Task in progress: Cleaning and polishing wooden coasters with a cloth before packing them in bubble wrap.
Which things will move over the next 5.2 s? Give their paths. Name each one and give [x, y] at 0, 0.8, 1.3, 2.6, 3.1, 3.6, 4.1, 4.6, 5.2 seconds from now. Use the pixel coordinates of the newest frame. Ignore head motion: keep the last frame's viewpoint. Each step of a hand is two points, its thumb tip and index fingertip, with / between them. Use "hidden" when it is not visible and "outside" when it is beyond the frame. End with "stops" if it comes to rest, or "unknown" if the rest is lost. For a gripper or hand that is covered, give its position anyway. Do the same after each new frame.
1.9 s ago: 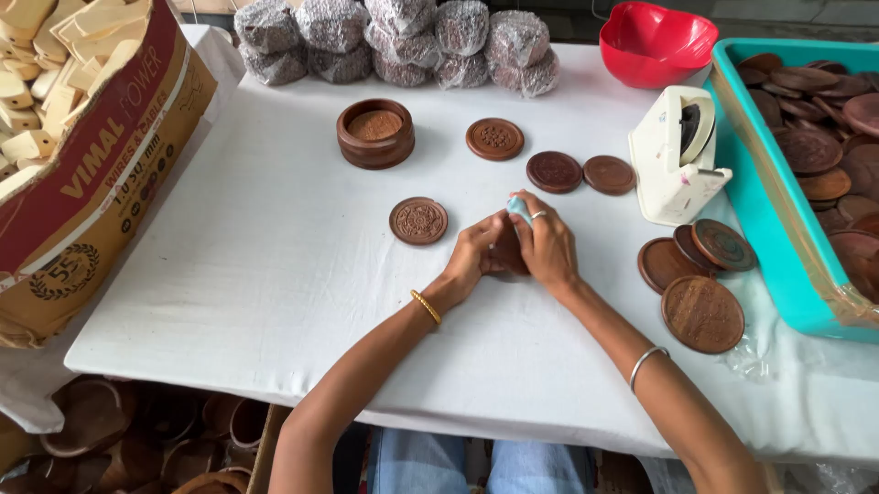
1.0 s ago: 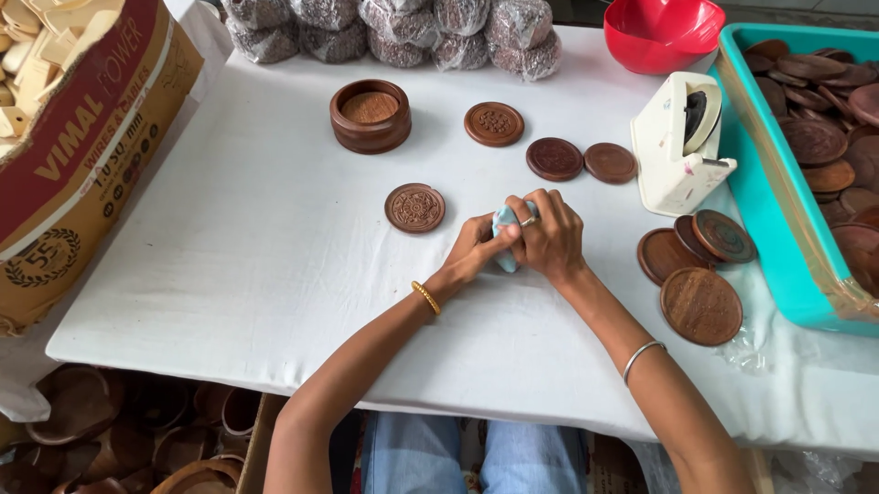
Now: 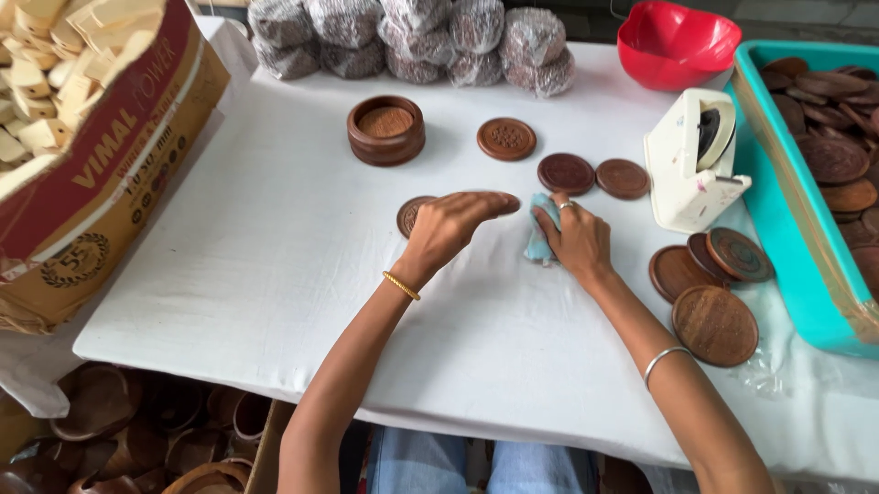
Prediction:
light blue cloth: [541, 229] [534, 235] [539, 233] [513, 265] [524, 258] [536, 254] [532, 256] [536, 231] [543, 214]
brown wooden coaster: [490, 204] [382, 114] stops
carved brown wooden coaster: [505, 139] [505, 139] [505, 139] [505, 139] [505, 139] [505, 139] [505, 139] [507, 141] [498, 156]
left hand: [491, 210]/[512, 201] [381, 145]/[390, 114] [405, 148]/[391, 122] [565, 208]/[545, 158] [543, 183]/[529, 164] [525, 224]/[536, 184] [562, 187]/[543, 125] [527, 164]/[492, 133] [491, 177]/[477, 181]
right hand: [535, 210]/[552, 201] [526, 216]/[539, 205] [532, 217]/[544, 205] [498, 258]/[509, 235] [506, 250]/[516, 232] [521, 244]/[533, 222] [516, 244]/[527, 227] [534, 211]/[552, 205] [548, 196]/[562, 189]

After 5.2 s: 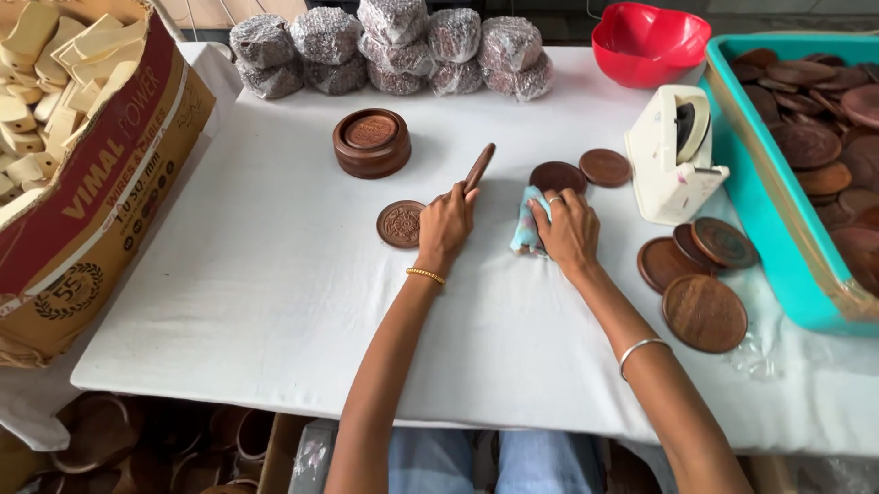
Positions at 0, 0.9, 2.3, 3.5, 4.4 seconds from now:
light blue cloth: [529, 221] [487, 229] [510, 203] [514, 215] [536, 204]
carved brown wooden coaster: [479, 169] hidden [497, 240] [502, 245] [505, 229]
left hand: [474, 189]/[462, 193] [511, 254]/[513, 245] [510, 248]/[499, 211] [516, 258]/[503, 252] [521, 260]/[508, 253]
right hand: [533, 203]/[546, 196] [489, 246]/[479, 213] [516, 214]/[519, 179] [515, 235]/[504, 196] [535, 208]/[537, 181]

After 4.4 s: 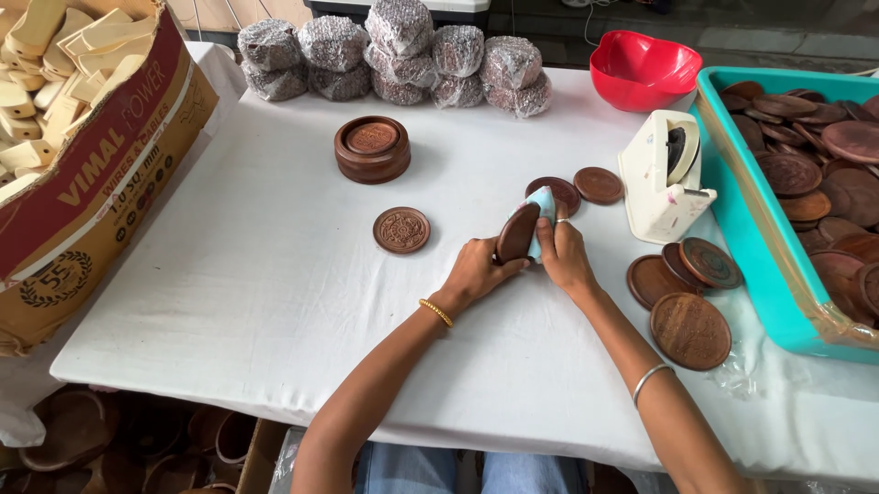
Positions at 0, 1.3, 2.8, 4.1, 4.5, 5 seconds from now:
light blue cloth: [543, 213] [529, 216] [540, 213] [493, 242] [547, 215] [490, 240]
left hand: [525, 266]/[512, 259] [523, 247]/[515, 219] [516, 249]/[513, 234] [514, 271]/[522, 249] [527, 260]/[526, 226] [514, 261]/[516, 248]
right hand: [542, 216]/[544, 191] [538, 215]/[544, 190] [539, 218]/[550, 188] [506, 245]/[481, 240] [537, 229]/[543, 193] [499, 246]/[474, 246]

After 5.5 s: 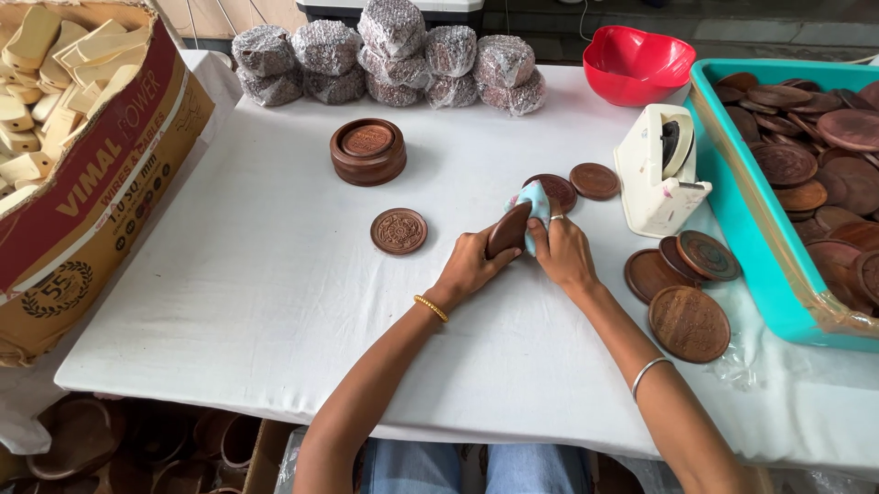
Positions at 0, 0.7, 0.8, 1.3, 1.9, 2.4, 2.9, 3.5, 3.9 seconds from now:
light blue cloth: [534, 210] [530, 204] [515, 198] [508, 218] [533, 204] [528, 211] [488, 230] [535, 214] [495, 210]
carved brown wooden coaster: [510, 231] [507, 234] [500, 235] [500, 241] [513, 238] [500, 229] [503, 228] [506, 227] [493, 245]
left hand: [518, 253]/[514, 221] [516, 257]/[515, 231] [511, 259]/[511, 240] [509, 260]/[508, 246] [520, 256]/[515, 219] [513, 244]/[511, 221] [511, 254]/[510, 232] [519, 250]/[514, 235] [505, 254]/[505, 241]
right hand: [529, 220]/[541, 194] [530, 221]/[543, 186] [518, 222]/[526, 183] [511, 227]/[505, 199] [534, 214]/[537, 187] [522, 222]/[526, 189] [496, 245]/[472, 241] [531, 220]/[543, 196] [505, 234]/[474, 224]

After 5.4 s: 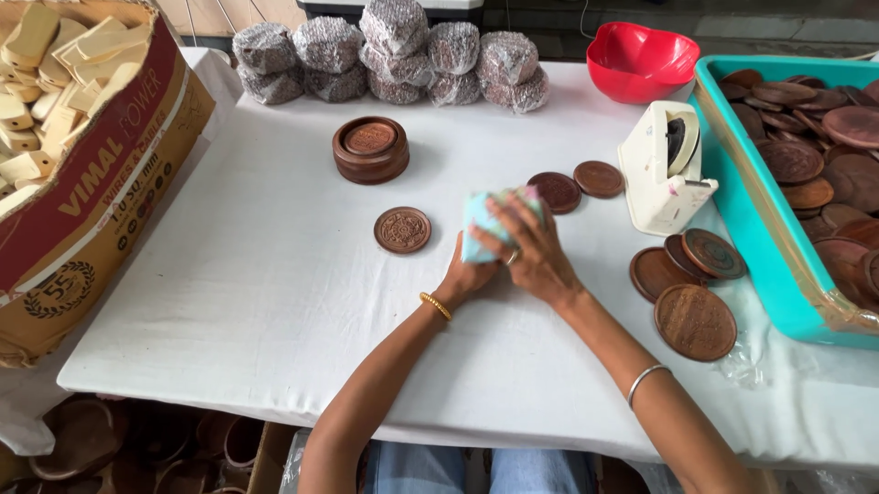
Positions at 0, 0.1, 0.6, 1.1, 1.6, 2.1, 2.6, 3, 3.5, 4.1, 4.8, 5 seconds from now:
light blue cloth: [489, 224] [500, 211] [487, 224] [529, 217] [493, 226] [513, 208] [506, 211] [520, 224] [498, 225] [510, 204] [529, 229] [511, 210]
carved brown wooden coaster: hidden [493, 241] [496, 235] [499, 227] [496, 233] [493, 238] [492, 237] [491, 224] [491, 232] [492, 239] [501, 224] [492, 230]
left hand: [504, 252]/[504, 236] [506, 249]/[501, 243] [495, 259]/[506, 241] [512, 232]/[510, 217] [497, 262]/[494, 230] [504, 250]/[509, 229] [501, 245]/[499, 237] [510, 237]/[501, 214] [493, 250]/[487, 231] [496, 254]/[504, 248] [514, 244]/[509, 217] [509, 256]/[507, 234]
right hand: [497, 237]/[467, 237] [503, 232]/[487, 213] [496, 231]/[485, 211] [521, 224]/[530, 198] [496, 243]/[473, 235] [510, 230]/[521, 189] [508, 229]/[499, 201] [522, 217]/[525, 196] [505, 234]/[478, 224] [509, 228]/[511, 192] [535, 217]/[535, 195] [512, 226]/[520, 189]

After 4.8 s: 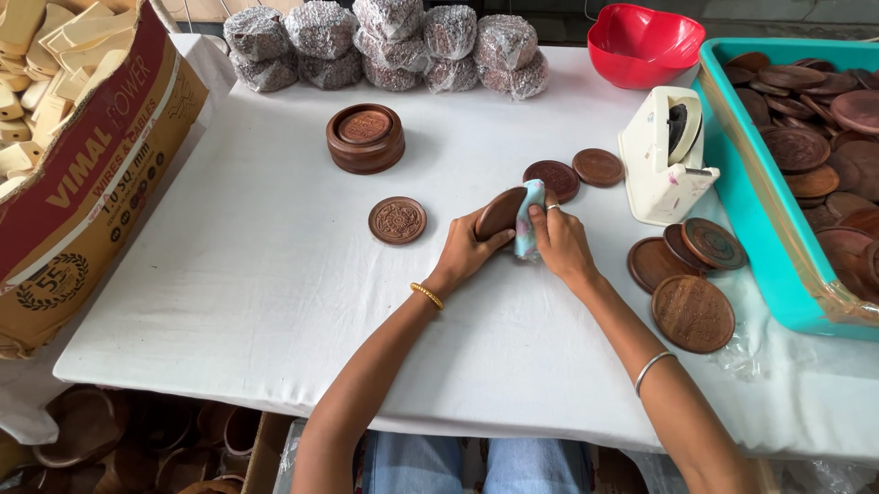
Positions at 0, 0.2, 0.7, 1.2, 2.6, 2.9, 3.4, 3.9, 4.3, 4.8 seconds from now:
light blue cloth: [529, 218] [510, 199] [518, 199] [516, 221] [500, 214] [491, 233] [493, 226] [490, 224] [521, 220] [504, 229]
carved brown wooden coaster: [500, 213] [491, 220] [495, 229] [485, 201] [482, 218] [485, 238] [490, 225] [495, 213] [498, 222] [505, 265]
left hand: [513, 234]/[508, 206] [509, 246]/[506, 224] [511, 247]/[516, 227] [495, 212]/[497, 209] [466, 197]/[489, 199] [468, 198]/[495, 204] [471, 204]/[508, 222] [462, 196]/[496, 201] [444, 197]/[497, 203] [497, 227]/[515, 245]
right hand: [534, 206]/[535, 184] [512, 215]/[520, 177] [506, 221]/[503, 191] [506, 223]/[538, 187] [507, 227]/[497, 200] [490, 239]/[482, 201] [473, 248]/[483, 194] [490, 238]/[493, 197] [513, 214]/[516, 178] [495, 237]/[486, 205]

